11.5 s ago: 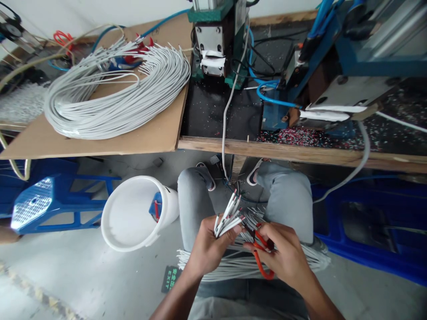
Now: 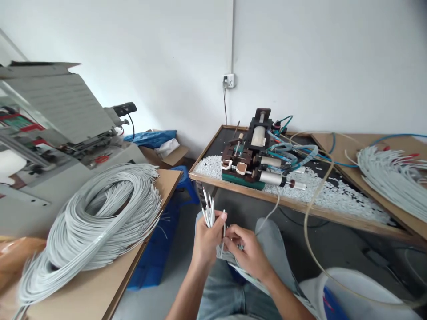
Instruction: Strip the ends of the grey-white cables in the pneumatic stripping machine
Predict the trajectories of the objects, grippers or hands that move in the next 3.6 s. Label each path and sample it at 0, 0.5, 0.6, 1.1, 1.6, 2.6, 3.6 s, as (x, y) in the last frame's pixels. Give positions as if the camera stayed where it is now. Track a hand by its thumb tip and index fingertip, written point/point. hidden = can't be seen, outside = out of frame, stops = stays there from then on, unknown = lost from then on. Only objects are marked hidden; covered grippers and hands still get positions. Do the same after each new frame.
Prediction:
bundle of grey-white cables: (225, 254) (226, 216) (228, 213) (228, 205) (229, 209) (229, 212) (232, 212)
single grey-white cable: hidden (236, 172) (233, 171) (232, 166) (233, 167) (231, 182) (230, 178)
left hand: (225, 212)/(225, 217) (211, 188)/(216, 197) (209, 186)/(214, 195) (228, 182)/(227, 184) (231, 185)/(231, 190) (225, 184)/(226, 190) (232, 185)/(233, 189)
right hand: (227, 237)/(226, 241) (234, 177)/(232, 181) (233, 174)/(232, 179) (232, 169)/(231, 175) (233, 169)/(229, 173) (231, 196)/(226, 198) (233, 194)/(229, 200)

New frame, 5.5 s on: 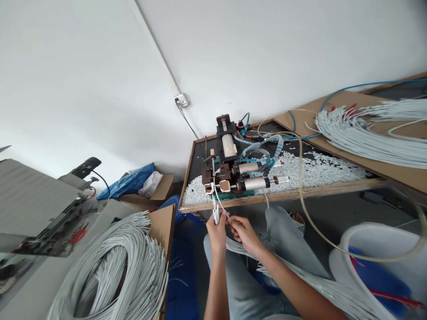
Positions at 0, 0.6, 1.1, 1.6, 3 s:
bundle of grey-white cables: hidden (241, 250) (240, 267) (257, 281) (221, 261)
single grey-white cable: (220, 202) (219, 203) (239, 223) (191, 264) (150, 263)
right hand: (227, 218)/(227, 225) (227, 219)/(227, 226) (238, 252)/(235, 252) (313, 297)/(295, 276) (305, 292)/(301, 281)

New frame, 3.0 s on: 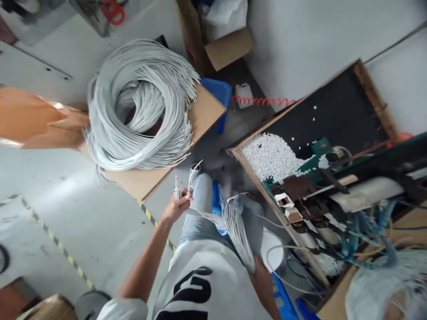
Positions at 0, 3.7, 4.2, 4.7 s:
bundle of grey-white cables: (230, 224) outside outside hidden
right hand: (247, 264)/(250, 259) outside outside outside

